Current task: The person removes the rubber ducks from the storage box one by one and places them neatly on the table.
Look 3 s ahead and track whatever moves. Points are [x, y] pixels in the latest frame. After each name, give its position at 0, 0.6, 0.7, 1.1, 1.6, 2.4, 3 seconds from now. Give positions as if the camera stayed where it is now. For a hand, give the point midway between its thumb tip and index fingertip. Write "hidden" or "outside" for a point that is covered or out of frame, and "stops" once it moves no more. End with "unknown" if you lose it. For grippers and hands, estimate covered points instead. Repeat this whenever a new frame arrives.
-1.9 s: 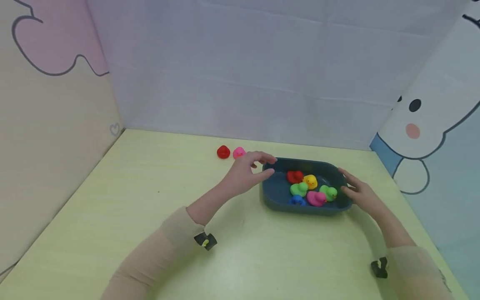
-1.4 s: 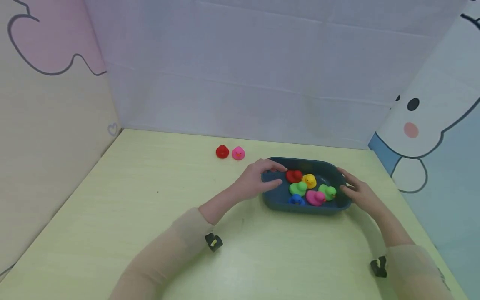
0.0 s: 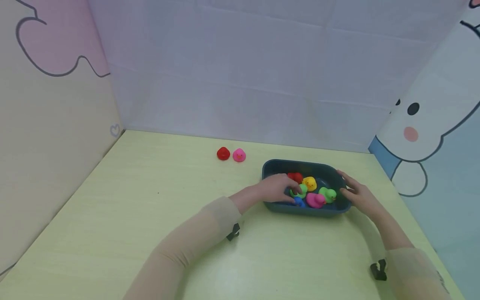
blue rubber duck: [299, 202] [299, 202] [299, 202] [298, 199] [294, 197] [287, 187] [279, 175]
left hand: [297, 199] [297, 202] [297, 202] [297, 199] [295, 194] [288, 185] [279, 172]

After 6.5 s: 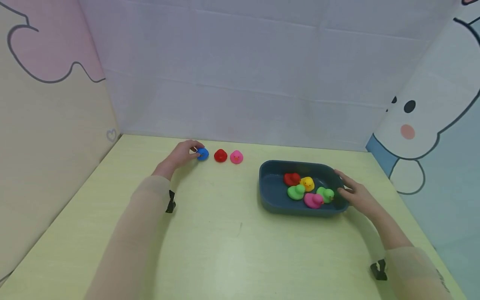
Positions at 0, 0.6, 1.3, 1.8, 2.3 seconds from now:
left hand: [200, 151] [202, 151] [202, 145] [207, 135] [217, 132]

